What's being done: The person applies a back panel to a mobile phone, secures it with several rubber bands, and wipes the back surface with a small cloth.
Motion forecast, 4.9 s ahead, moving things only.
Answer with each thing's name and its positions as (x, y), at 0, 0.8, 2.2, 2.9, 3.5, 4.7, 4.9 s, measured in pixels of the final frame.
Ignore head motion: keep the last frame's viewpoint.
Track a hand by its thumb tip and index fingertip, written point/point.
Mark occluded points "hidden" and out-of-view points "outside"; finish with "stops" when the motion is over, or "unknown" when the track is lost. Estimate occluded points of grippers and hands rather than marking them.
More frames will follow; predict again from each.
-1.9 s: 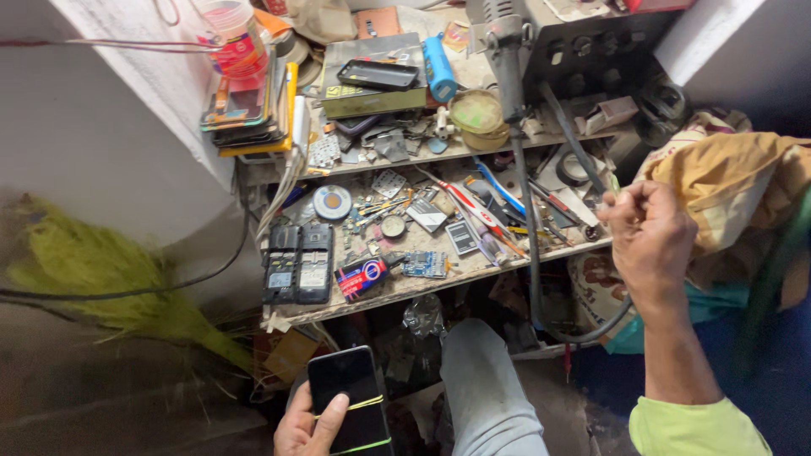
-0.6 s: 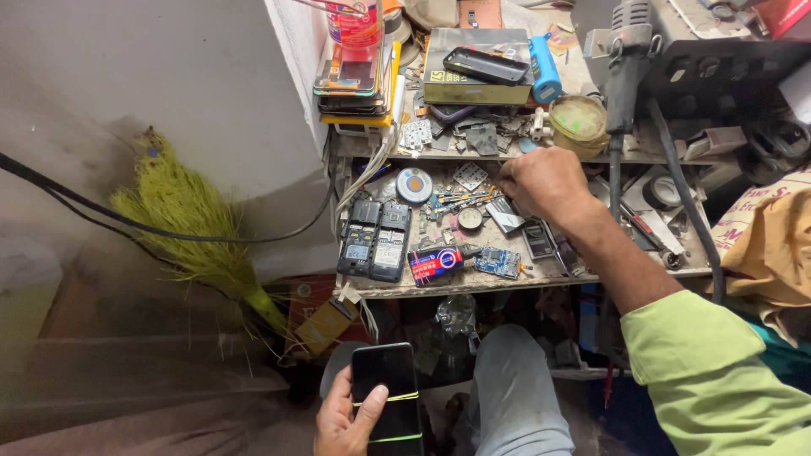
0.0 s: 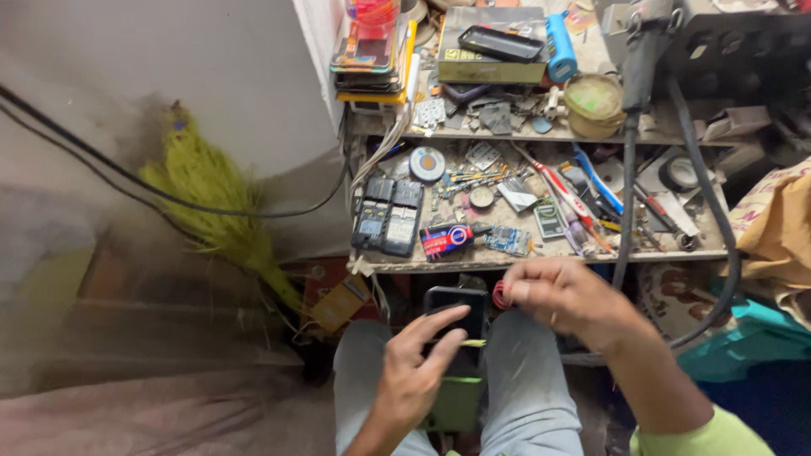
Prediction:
black smartphone: (454, 357) (466, 372) (444, 389) (457, 417) (454, 386) (465, 411) (468, 381)
pink rubber band: (502, 295) (509, 347) (496, 367) (489, 408) (454, 370) hidden hidden
left hand: (458, 338)/(460, 312) (469, 387)/(450, 305) (444, 408)/(448, 378) (467, 415)/(476, 401) (442, 398)/(439, 368) (455, 434)/(454, 394) (451, 403)/(451, 379)
right hand: (516, 289)/(509, 298) (508, 368)/(503, 317) (545, 343)/(523, 343) (539, 407)/(553, 413) (463, 405)/(455, 373) (485, 429)/(496, 414) (499, 391)/(483, 364)

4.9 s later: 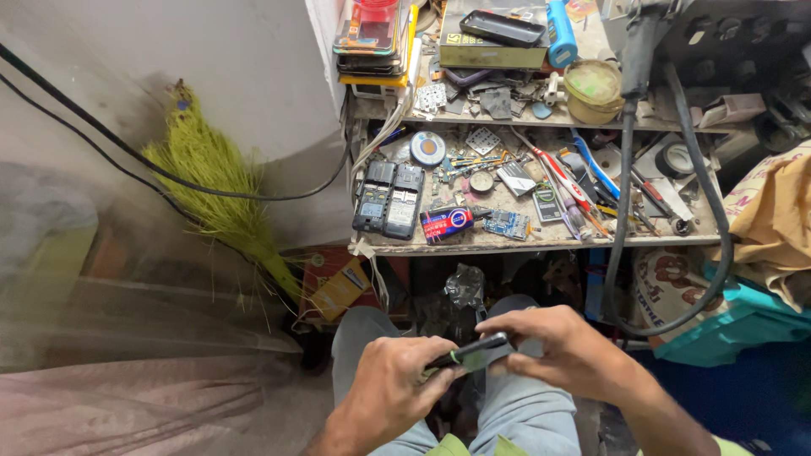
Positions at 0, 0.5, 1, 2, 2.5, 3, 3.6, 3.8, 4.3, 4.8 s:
black smartphone: (471, 355) (452, 380) (436, 371) (417, 372) (422, 378) (425, 382) (429, 384) (430, 385) (432, 371) (436, 382)
pink rubber band: hidden hidden hidden (415, 433) (422, 436) (428, 438) (433, 442) (432, 441) (434, 427) (428, 435)
green rubber band: hidden hidden hidden (519, 268) (468, 324) (448, 347) (453, 352) (453, 353) (478, 326) (456, 345)
left hand: (454, 375)/(455, 352) (454, 366)/(459, 356) (432, 358)/(431, 345) (407, 327)/(424, 318) (408, 328)/(427, 325) (411, 333)/(430, 318) (416, 338)/(432, 323) (415, 337)/(432, 324) (428, 343)/(422, 306) (450, 360)/(451, 340)
right hand: (502, 365)/(486, 338) (515, 312)/(505, 295) (470, 26)/(469, 27) (543, 276)/(538, 263) (488, 352)/(478, 340) (451, 385)/(452, 360) (454, 388)/(455, 366) (454, 388)/(455, 366) (495, 338)/(484, 330) (467, 351)/(471, 331)

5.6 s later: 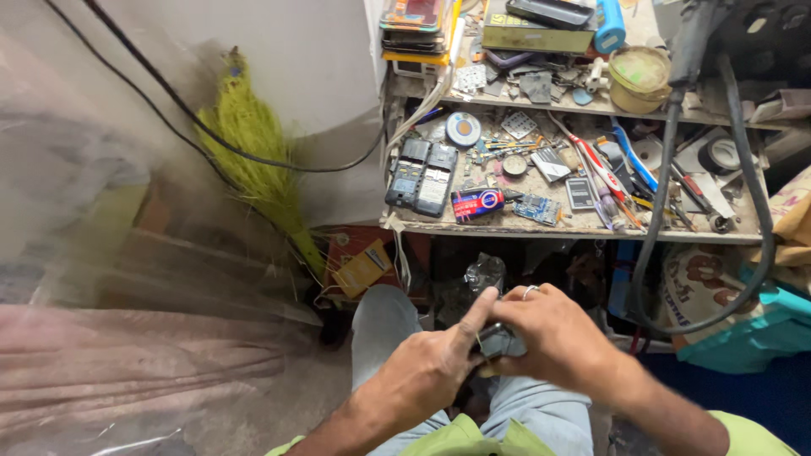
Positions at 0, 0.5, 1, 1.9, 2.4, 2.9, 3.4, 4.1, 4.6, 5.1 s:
black smartphone: (497, 342) (457, 363) (454, 367) (457, 323) (448, 377) (497, 381) (470, 343) (443, 368) (425, 353) (438, 347)
pink rubber band: (432, 405) (421, 405) (421, 403) (423, 418) (424, 429) hidden hidden (438, 423) (435, 409) (446, 401)
green rubber band: (489, 332) (474, 336) (472, 333) (467, 330) (502, 344) (526, 348) (470, 323) (441, 305) (415, 304) (423, 295)
left hand: (482, 361)/(482, 290) (474, 353)/(474, 331) (484, 340)/(491, 347) (458, 339)/(466, 318) (467, 353)/(480, 350) (491, 385)/(502, 350) (457, 343)/(454, 332) (426, 304)/(446, 304) (376, 301)/(440, 268) (378, 286)/(432, 279)
right hand: (496, 371)/(486, 320) (500, 351)/(494, 359) (505, 351)/(503, 359) (477, 366)/(473, 355) (533, 356)/(543, 355) (577, 315)/(550, 329) (482, 357)/(472, 330) (447, 429)/(451, 385) (428, 432)/(444, 372) (471, 385)/(454, 380)

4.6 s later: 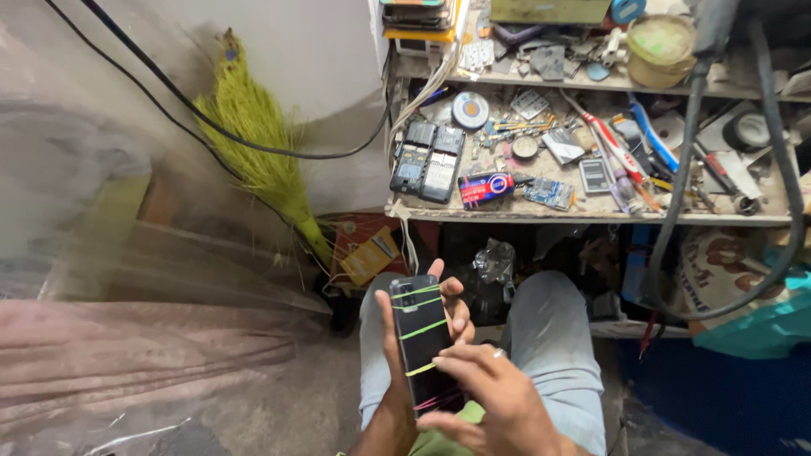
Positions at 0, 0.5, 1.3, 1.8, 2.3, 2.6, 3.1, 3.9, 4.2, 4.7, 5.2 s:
black smartphone: (426, 346) (439, 339) (441, 347) (442, 342) (450, 340) (452, 343) (437, 343) (446, 339) (432, 335) (358, 343) (389, 337)
pink rubber band: (437, 402) (448, 393) (454, 401) (457, 390) (485, 374) (485, 379) (461, 392) (467, 389) (454, 385) (388, 387) (417, 382)
green rubber band: (416, 296) (423, 287) (421, 291) (425, 288) (412, 295) (415, 296) (413, 291) (431, 288) (415, 287) (334, 300) (366, 293)
left hand: (375, 294)/(440, 260) (377, 279)/(432, 270) (415, 302)/(427, 293) (429, 308)/(434, 295) (422, 318)/(422, 305) (422, 318)/(425, 309) (429, 323)/(425, 295) (446, 325)/(421, 283) (429, 326)/(403, 286) (358, 332)/(324, 300) (387, 325)/(358, 296)
right hand: (431, 425)/(446, 365) (474, 377)/(457, 372) (482, 384)/(470, 379) (487, 389)/(469, 363) (501, 364)/(492, 348) (499, 373)/(493, 353) (738, 279)/(702, 260) (761, 221)/(778, 208) (784, 218)/(799, 208) (625, 274)/(624, 260) (454, 290)/(459, 288)

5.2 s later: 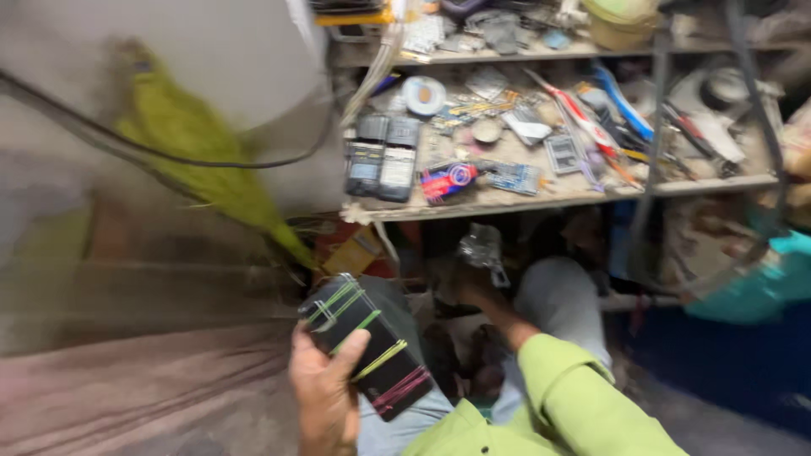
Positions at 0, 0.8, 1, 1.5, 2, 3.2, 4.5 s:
black smartphone: (366, 346) (374, 337) (382, 337) (385, 355) (386, 358) (375, 354) (367, 346)
pink rubber band: (399, 390) (390, 384) (397, 384) (400, 407) (400, 413) (394, 411) (387, 398)
green rubber band: (337, 303) (354, 286) (362, 285) (366, 298) (368, 300) (355, 297) (341, 292)
small off-white cloth: hidden (438, 276) (434, 302) (402, 331) (447, 311) (411, 337) (448, 328)
left hand: (362, 335)/(331, 306) (365, 318)/(348, 286) (373, 320)/(353, 284) (376, 338)/(344, 292) (377, 340)/(351, 293) (367, 337)/(315, 288) (356, 329)/(304, 285)
right hand: (444, 276)/(449, 272) (453, 270)/(450, 270) (456, 306)/(448, 293) (419, 356)/(402, 338) (448, 305)/(448, 284) (406, 345)/(400, 323) (457, 331)/(447, 314)

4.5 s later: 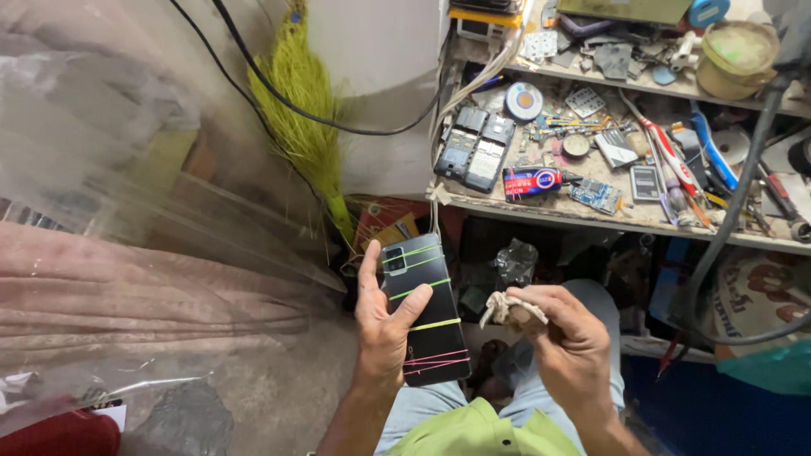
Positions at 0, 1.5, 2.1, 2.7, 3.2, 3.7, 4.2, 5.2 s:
black smartphone: (426, 310) (422, 300) (437, 312) (439, 317) (429, 313) (422, 294) (412, 289) (413, 287)
pink rubber band: (436, 362) (436, 353) (449, 366) (446, 374) (437, 369) (425, 345) (417, 339) (415, 337)
green rubber band: (413, 256) (409, 249) (428, 260) (433, 265) (419, 261) (418, 241) (402, 236) (405, 234)
small off-white cloth: (509, 309) (474, 345) (467, 296) (476, 287) (485, 309) (480, 326) (475, 312) (495, 350)
left hand: (423, 290)/(377, 243) (427, 281)/(374, 232) (440, 294)/(387, 243) (441, 298)/(391, 241) (430, 294)/(384, 240) (418, 273)/(400, 233) (405, 268)/(382, 228) (407, 261)/(402, 227)
right hand: (516, 315)/(512, 296) (483, 350)/(470, 334) (470, 295)/(465, 283) (475, 287)/(472, 272) (488, 303)/(479, 293) (498, 338)/(492, 322) (493, 310)/(482, 298) (508, 325)/(492, 317)

